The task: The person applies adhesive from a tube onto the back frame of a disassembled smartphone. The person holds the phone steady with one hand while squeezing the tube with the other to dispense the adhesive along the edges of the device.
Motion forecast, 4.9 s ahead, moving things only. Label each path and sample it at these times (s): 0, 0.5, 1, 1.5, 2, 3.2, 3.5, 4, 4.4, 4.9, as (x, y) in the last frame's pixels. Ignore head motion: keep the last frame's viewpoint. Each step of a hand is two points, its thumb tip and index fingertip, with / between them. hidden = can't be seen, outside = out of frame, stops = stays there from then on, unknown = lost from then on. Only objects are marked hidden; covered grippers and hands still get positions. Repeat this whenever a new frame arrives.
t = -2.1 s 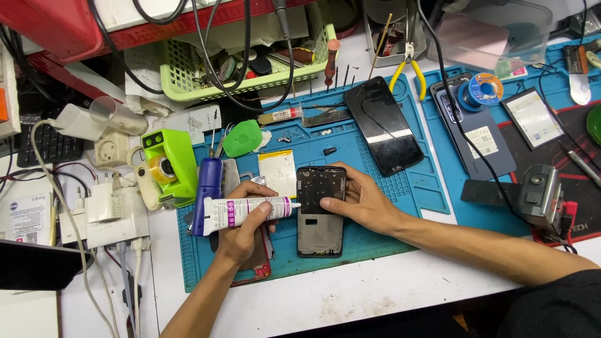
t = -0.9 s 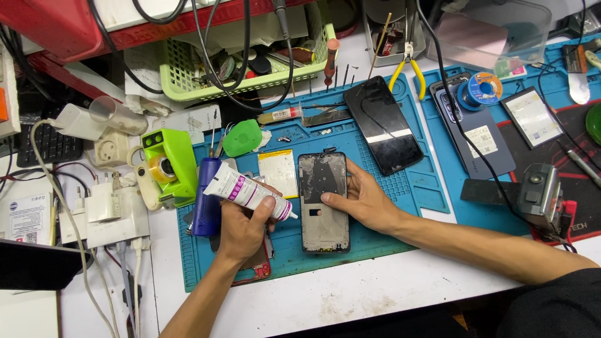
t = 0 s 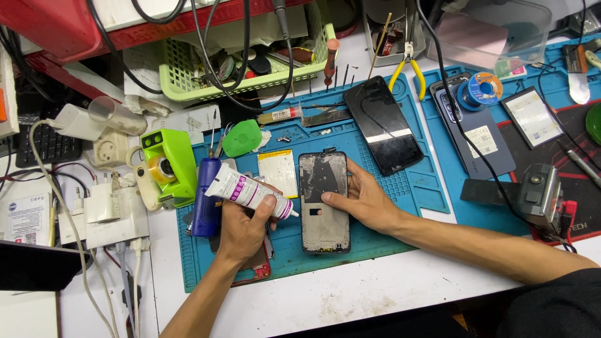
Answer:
left hand: (272, 195)/(278, 205) (274, 195)/(282, 200) (276, 198)/(280, 205) (272, 197)/(280, 196) (272, 196)/(280, 194) (272, 194)/(279, 191) (268, 193)/(278, 190) stops

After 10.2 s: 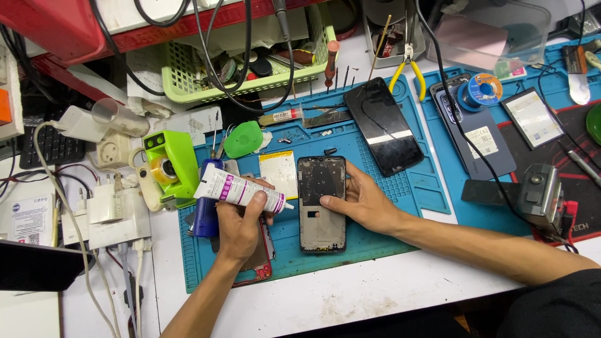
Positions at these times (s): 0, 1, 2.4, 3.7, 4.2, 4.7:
white and purple adhesive tube: (243, 192) (247, 211) (260, 213) (250, 210) stops
black and gray smartphone frame: (322, 205) (337, 168) stops
left hand: (263, 192)/(273, 190) (273, 203)/(273, 199) (282, 202)/(280, 202) (272, 201)/(271, 199) stops
right hand: (323, 200)/(319, 164) (342, 170)/(354, 135) (341, 171)/(351, 138) stops

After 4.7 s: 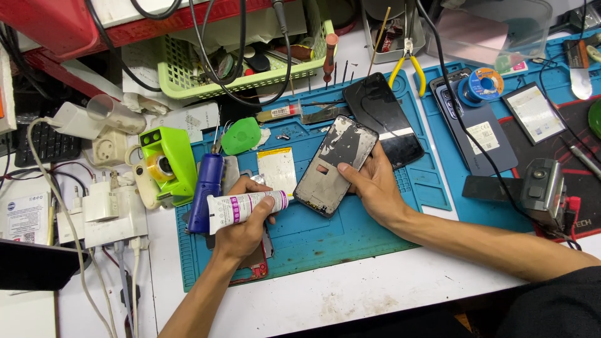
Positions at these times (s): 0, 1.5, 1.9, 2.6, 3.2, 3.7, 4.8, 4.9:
left hand: (272, 198)/(271, 194) (269, 195)/(270, 192) (269, 196)/(270, 192) (268, 194)/(268, 190) (273, 198)/(273, 192) (272, 198)/(273, 192) (260, 185)/(255, 171) (260, 182)/(251, 165)

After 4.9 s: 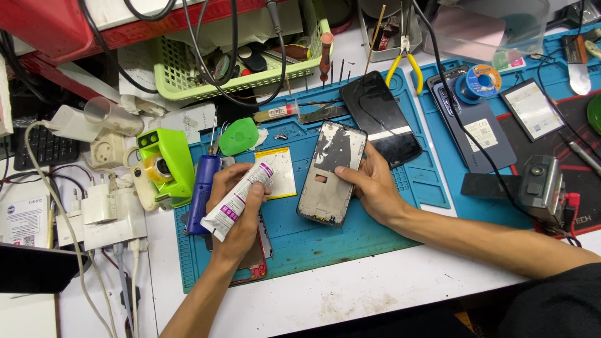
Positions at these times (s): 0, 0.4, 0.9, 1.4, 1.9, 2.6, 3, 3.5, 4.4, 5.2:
white and purple adhesive tube: (239, 199) (237, 198) (242, 208) (253, 215) (253, 215) (254, 215) (253, 217) (251, 218) (249, 222) (246, 208)
left hand: (257, 183)/(248, 165) (255, 182)/(244, 162) (266, 195)/(267, 181) (276, 204)/(281, 192) (275, 204)/(280, 193) (276, 204)/(281, 192) (278, 207)/(284, 197) (274, 209)/(281, 200) (274, 220)/(282, 212) (246, 200)/(272, 194)
right hand: (338, 167)/(342, 135) (339, 165)/(343, 140) (335, 167)/(339, 140) (335, 170)/(338, 141) (335, 170)/(338, 142) (334, 171)/(337, 142) (334, 173)/(337, 143) (334, 172)/(336, 143) (335, 170)/(338, 141) (339, 167)/(352, 142)

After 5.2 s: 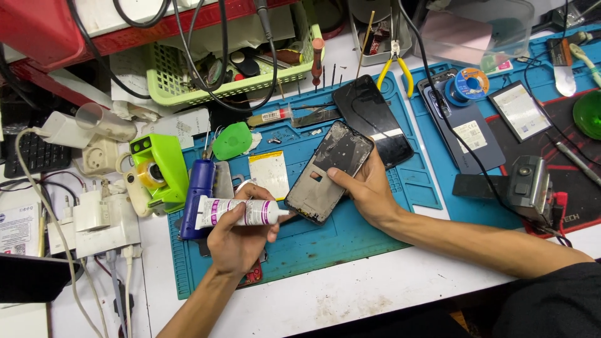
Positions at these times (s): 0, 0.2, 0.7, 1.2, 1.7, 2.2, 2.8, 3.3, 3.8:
white and purple adhesive tube: (239, 212) (236, 212) (207, 206) (212, 195) (218, 205) (224, 215) (222, 216) (228, 216) (230, 215)
black and gray smartphone frame: (329, 173) (328, 169) (306, 192) (320, 171) (327, 175) stops
left hand: (239, 205)/(265, 198) (235, 205)/(261, 198) (201, 198)/(228, 184) (231, 183)/(244, 174) (245, 191)/(241, 173) (248, 203)/(258, 194) (245, 203)/(254, 194) (251, 203)/(261, 197) (253, 204)/(263, 198)
right hand: (332, 170)/(344, 145) (330, 169)/(348, 142) (318, 201)/(332, 188) (336, 176)/(338, 149) (342, 181)/(348, 152) (340, 180)/(345, 151) stops

